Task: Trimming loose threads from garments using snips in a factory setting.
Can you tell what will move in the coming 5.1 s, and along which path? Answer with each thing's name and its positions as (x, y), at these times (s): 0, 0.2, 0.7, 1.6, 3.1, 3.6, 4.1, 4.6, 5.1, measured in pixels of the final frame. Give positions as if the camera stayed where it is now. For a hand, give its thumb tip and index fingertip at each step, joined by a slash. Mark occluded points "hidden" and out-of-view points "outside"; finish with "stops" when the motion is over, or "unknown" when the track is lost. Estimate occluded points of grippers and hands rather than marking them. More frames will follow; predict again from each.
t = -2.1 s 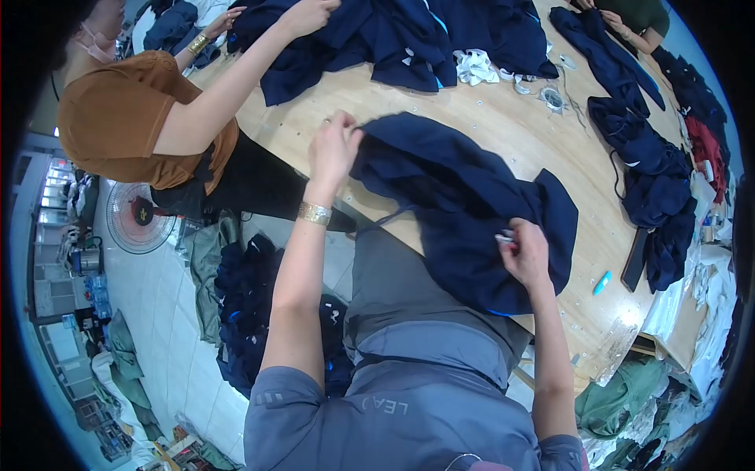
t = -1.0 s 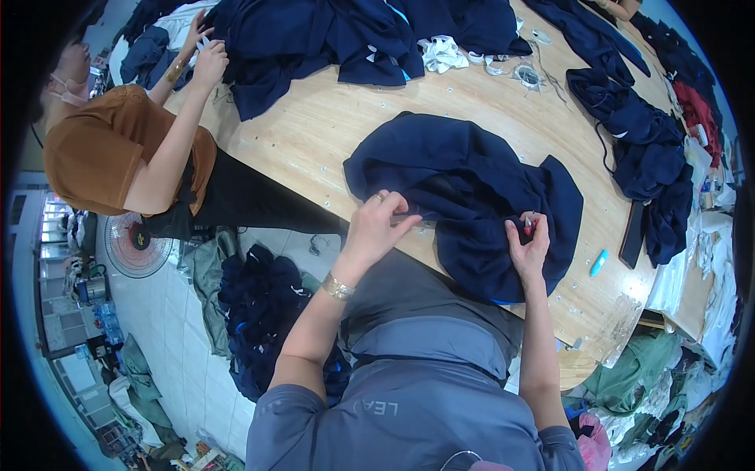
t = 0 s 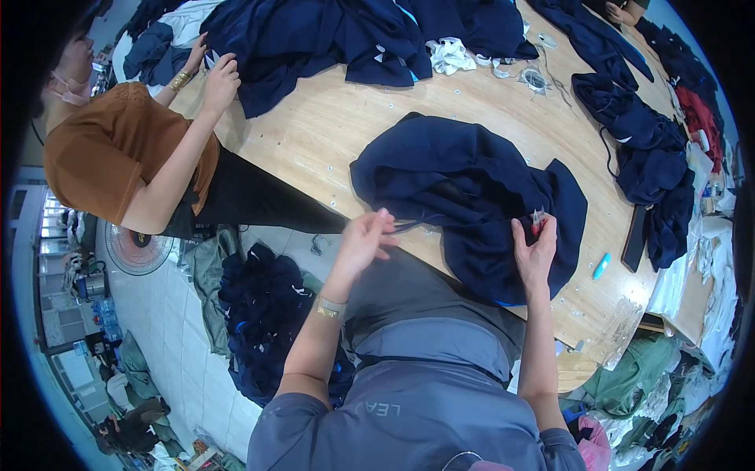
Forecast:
navy drawstring shorts: (470, 200) (469, 200) (486, 188) (492, 190) (495, 187) (496, 187) stops
red thread snips: (537, 223) (534, 219) (519, 238) (559, 210) (499, 229) (504, 231) (514, 250) (506, 245) (514, 241)
left hand: (385, 210)/(391, 222) (396, 211)/(406, 219) (427, 191)/(443, 197) (444, 198)/(463, 203) (466, 208)/(478, 210) (467, 208)/(484, 211) (464, 210)/(475, 220) (481, 234)/(490, 228) (473, 222)/(479, 216)
right hand: (515, 223)/(535, 220) (514, 216)/(536, 214) (488, 225)/(509, 229) (524, 201)/(541, 207) (493, 235)/(517, 236) (490, 239)/(514, 238) (492, 239)/(497, 242) (509, 236)/(507, 222) (500, 246)/(515, 243)

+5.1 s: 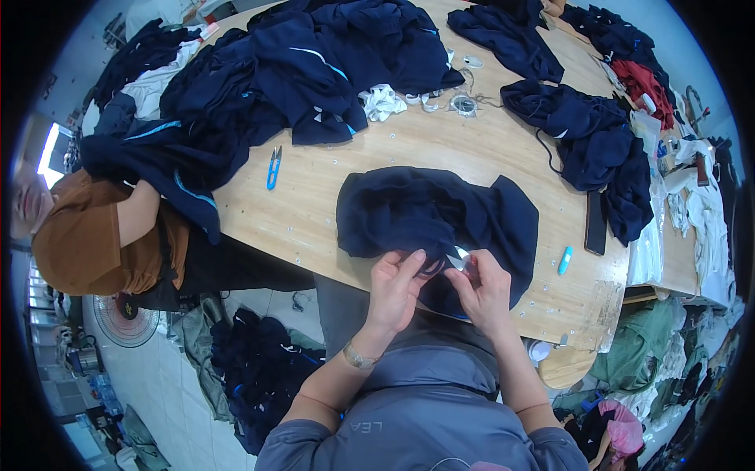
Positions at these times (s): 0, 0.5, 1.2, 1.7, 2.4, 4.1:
navy drawstring shorts: (438, 220) (438, 220) (438, 219) (434, 233) (445, 234) (459, 236)
red thread snips: (461, 261) (458, 259) (465, 260) (499, 232) hidden (533, 249)
left hand: (418, 253)/(423, 247) (425, 259)/(427, 249) (427, 257)/(428, 250) (411, 260)/(405, 243) (420, 240)/(420, 220) (409, 217)/(393, 238)
right hand: (448, 269)/(464, 263) (445, 265)/(465, 262) (446, 269)/(467, 257) (478, 235)/(468, 246) (476, 246)/(476, 254) (522, 234)/(519, 233)

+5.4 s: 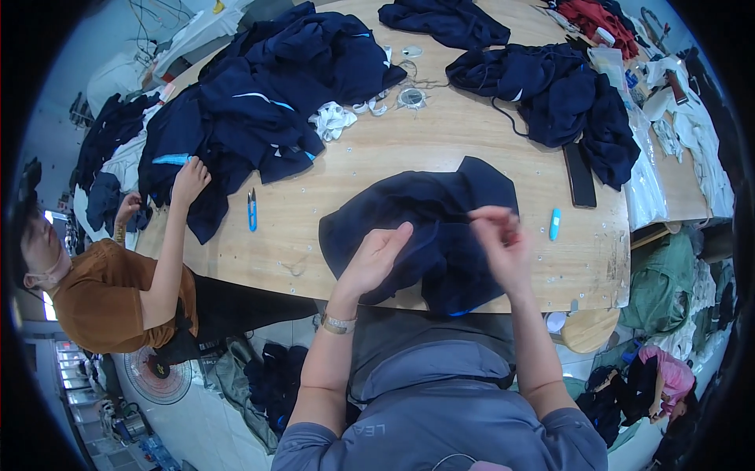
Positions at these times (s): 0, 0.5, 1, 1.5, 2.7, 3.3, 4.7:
navy drawstring shorts: (425, 232) (434, 232) (452, 230) (459, 238) (209, 157) hidden hidden
navy shorts with blue side stripe: (557, 106) (557, 106) (557, 106) (557, 106) (557, 106) (557, 106) (394, 190)
red thread snips: (512, 230) (493, 222) (583, 205) (580, 212) (508, 258) hidden (517, 134)
left hand: (404, 224)/(391, 256) (423, 211)/(430, 239) (438, 191)/(444, 204) (407, 243)/(404, 210) (100, 102)/(96, 90) (386, 152)/(395, 139) (326, 223)/(308, 181)
right hand: (476, 221)/(474, 214) (458, 227)/(457, 227) (560, 186)/(556, 187) (567, 194)/(562, 198) (497, 249)/(500, 259) (523, 169)/(516, 172) (492, 129)/(481, 135)

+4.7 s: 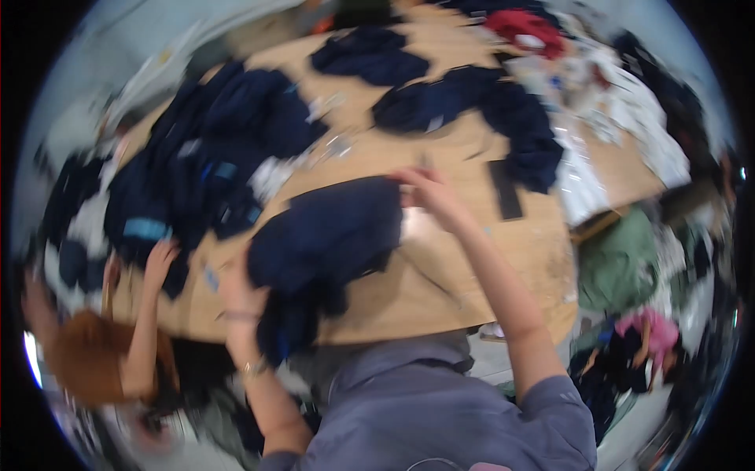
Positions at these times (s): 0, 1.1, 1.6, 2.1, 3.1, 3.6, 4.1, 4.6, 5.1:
navy shorts with blue side stripe: (324, 241) (339, 212) (363, 222) (355, 231) (371, 222) (375, 221) (373, 223) (374, 215) (383, 213)
red thread snips: (425, 171) hidden hidden (447, 271) hidden hidden hidden hidden hidden
left hand: (270, 282)/(248, 247) (219, 208)/(215, 201) (286, 301)/(275, 292) (367, 326)/(363, 324) (290, 287)/(301, 293) (289, 286)/(298, 290) (311, 302)/(301, 296) (294, 256)/(308, 259) (347, 276)/(377, 276)
right hand: (399, 173)/(392, 179) (452, 96)/(455, 94) (453, 280)/(457, 272) (429, 265)/(433, 266) (363, 284)/(365, 279) (313, 332)/(316, 324) (382, 351)/(382, 337) (345, 299)/(347, 293) (366, 282)/(386, 280)

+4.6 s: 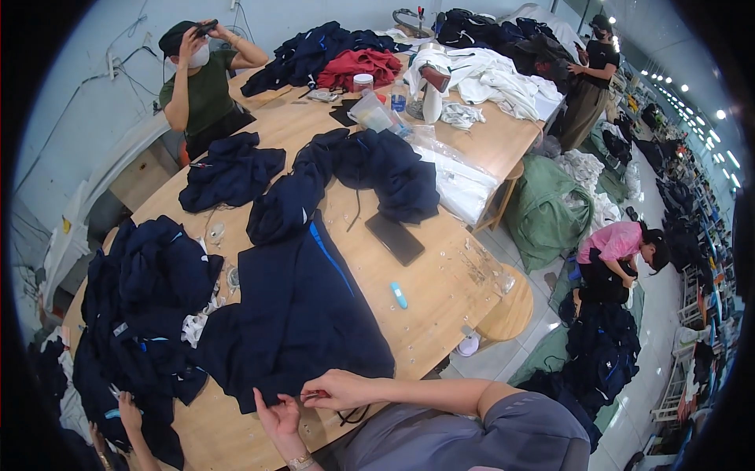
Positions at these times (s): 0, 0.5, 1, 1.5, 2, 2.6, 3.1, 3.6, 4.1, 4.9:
navy shorts with blue side stripe: (295, 324) (298, 322) (277, 343) (273, 366) (271, 365) (270, 364) stops
left hand: (252, 387)/(266, 383) (298, 389)/(323, 376) (269, 402)/(278, 382) (286, 413)/(308, 400) (279, 416)/(289, 395) (285, 406)/(302, 413) (279, 405)/(294, 403) (279, 404)/(285, 399) (286, 406)/(293, 394) (299, 405)/(302, 404)
right hand: (310, 406)/(309, 399) (315, 387)/(332, 376) (319, 408)/(330, 409) (306, 412)/(314, 407) (321, 403)/(314, 387) (320, 418)/(323, 414) (322, 414)/(316, 404) (351, 441)/(341, 436) (320, 406)/(316, 386) (327, 404)/(333, 390)

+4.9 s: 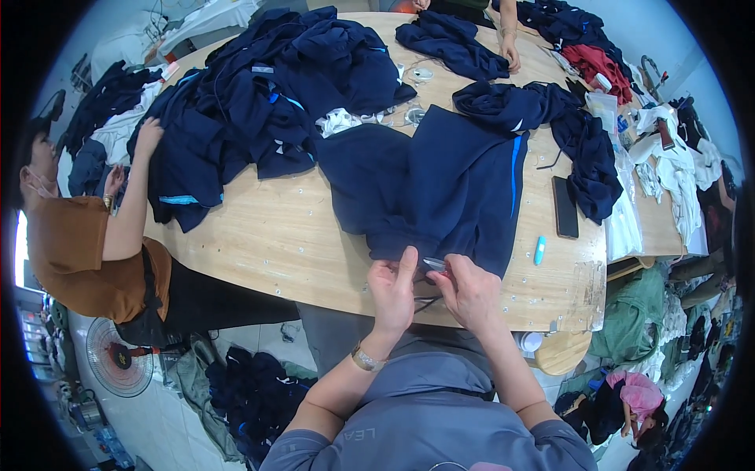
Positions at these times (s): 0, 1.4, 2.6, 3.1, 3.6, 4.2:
navy shorts with blue side stripe: (425, 188) (448, 199) (446, 196) (439, 198) (429, 197) (437, 195)
red thread snips: (439, 266) (428, 276) (561, 276) (568, 278) stops
left hand: (408, 252)/(411, 254) (405, 250)/(403, 255) (416, 268)/(403, 271) (409, 267)/(402, 260) (406, 272)/(401, 263) (408, 273)/(405, 265)
right hand: (432, 274)/(448, 267) (423, 283)/(430, 278) (550, 276)/(565, 278) unknown

